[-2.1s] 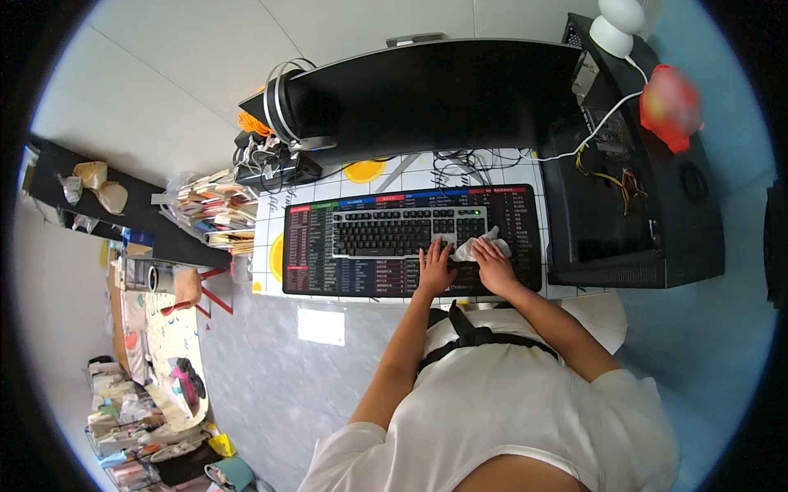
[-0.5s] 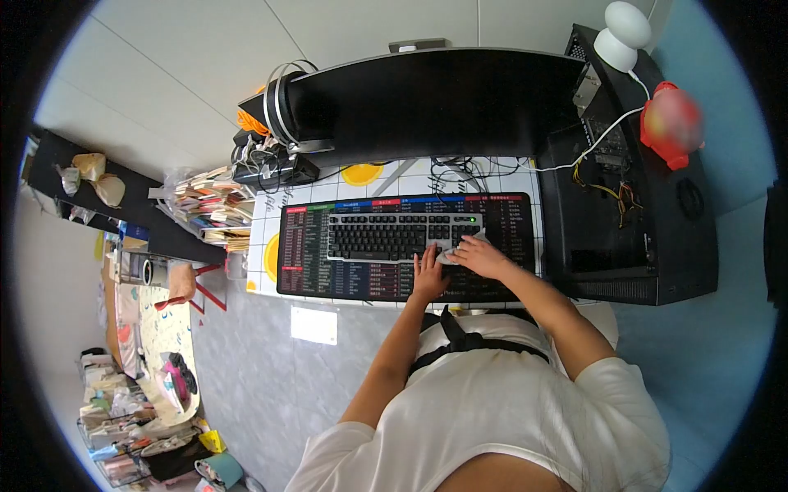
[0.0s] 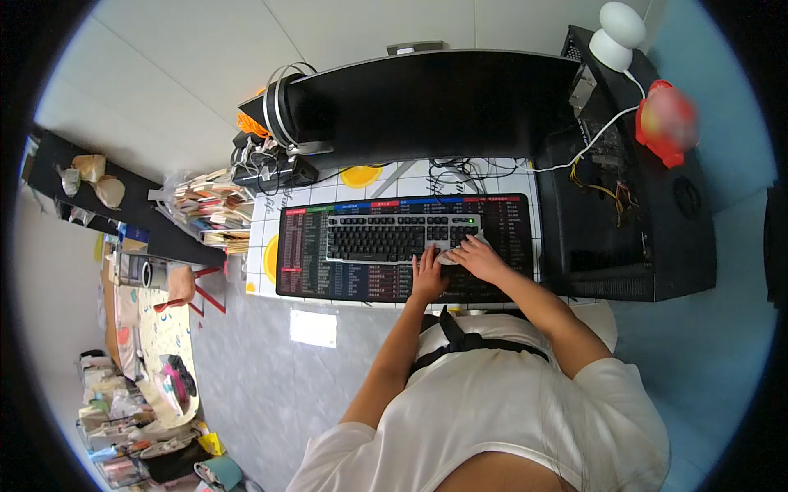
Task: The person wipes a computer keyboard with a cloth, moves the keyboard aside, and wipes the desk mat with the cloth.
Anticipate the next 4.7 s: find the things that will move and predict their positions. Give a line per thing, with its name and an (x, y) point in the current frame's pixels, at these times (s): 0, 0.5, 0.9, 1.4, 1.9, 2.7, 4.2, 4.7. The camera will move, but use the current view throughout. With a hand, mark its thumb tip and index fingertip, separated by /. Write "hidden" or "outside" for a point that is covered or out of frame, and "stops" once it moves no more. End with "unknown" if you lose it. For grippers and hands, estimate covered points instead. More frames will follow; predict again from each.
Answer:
right hand: (467, 261)/(451, 251) (467, 264)/(459, 248) (470, 268)/(461, 253) (468, 261)/(461, 245) (469, 259)/(463, 240) (470, 262)/(465, 247) (468, 262)/(467, 250) (467, 263)/(461, 247)

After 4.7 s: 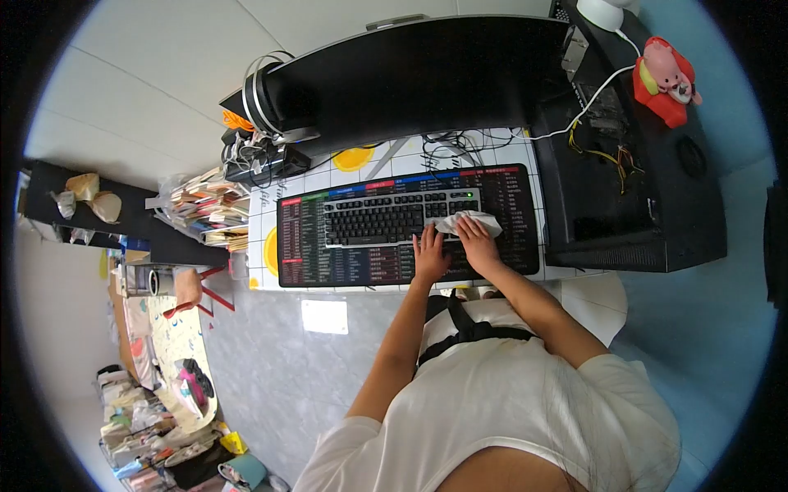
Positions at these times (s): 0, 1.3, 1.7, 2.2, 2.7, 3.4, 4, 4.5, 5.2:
white cleaning cloth: (468, 224) (455, 224) (454, 214) (461, 221) (461, 225) (463, 230) (465, 217) (464, 209) (468, 208)
right hand: (469, 239)/(461, 223) (461, 234)/(443, 223) (464, 229)/(454, 214) (465, 241)/(457, 223) (466, 247)/(458, 227) (464, 260)/(459, 232) (475, 229)/(467, 216) (472, 226)/(463, 212) (472, 219)/(461, 211)

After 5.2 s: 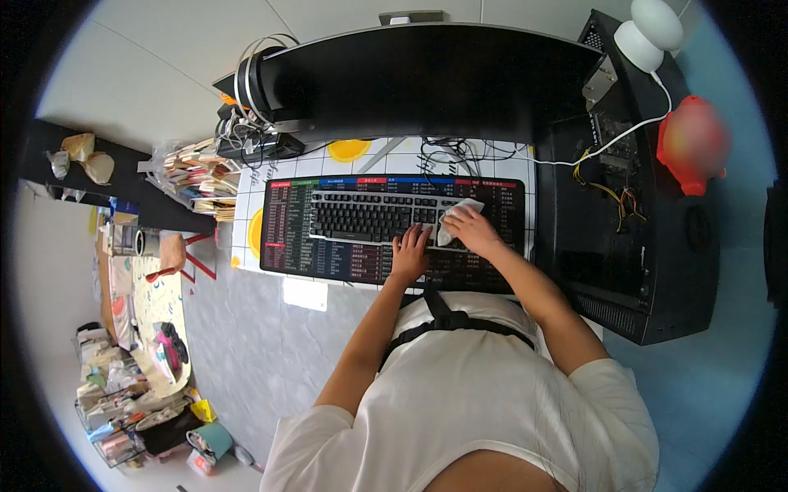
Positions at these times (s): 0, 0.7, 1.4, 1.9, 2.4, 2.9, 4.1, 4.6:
white cleaning cloth: (458, 219) (454, 224) (459, 222) (454, 224) (452, 223) (448, 224) (450, 235) (446, 218)
right hand: (460, 231)/(450, 221) (458, 233)/(447, 226) (460, 240)/(454, 226) (460, 229)/(455, 218) (460, 227)/(450, 214) (459, 233)/(455, 222) (456, 251)/(442, 240) (452, 234)/(440, 221)

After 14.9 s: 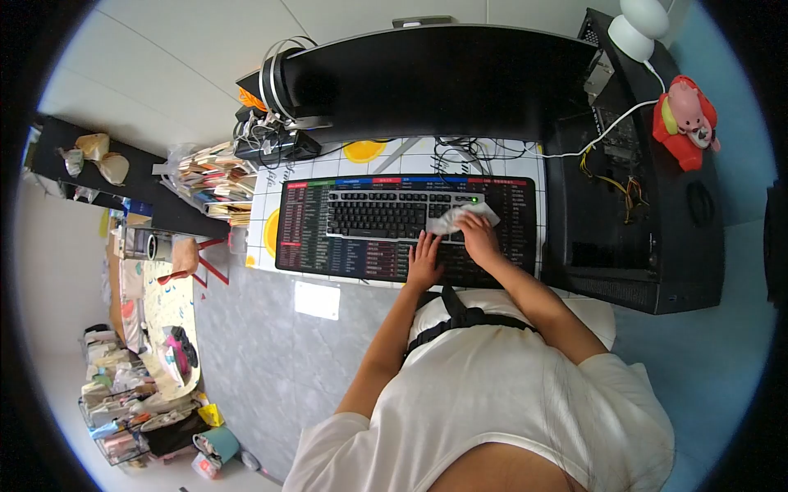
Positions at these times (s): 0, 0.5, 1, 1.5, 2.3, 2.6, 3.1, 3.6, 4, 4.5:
right hand: (472, 229)/(463, 218) (466, 234)/(460, 227) (465, 237)/(458, 229) (468, 237)/(460, 229) (463, 242)/(453, 233) (464, 241)/(455, 232) (461, 237)/(458, 231) (459, 237)/(460, 227) (479, 217)/(479, 209) (469, 246)/(462, 232)

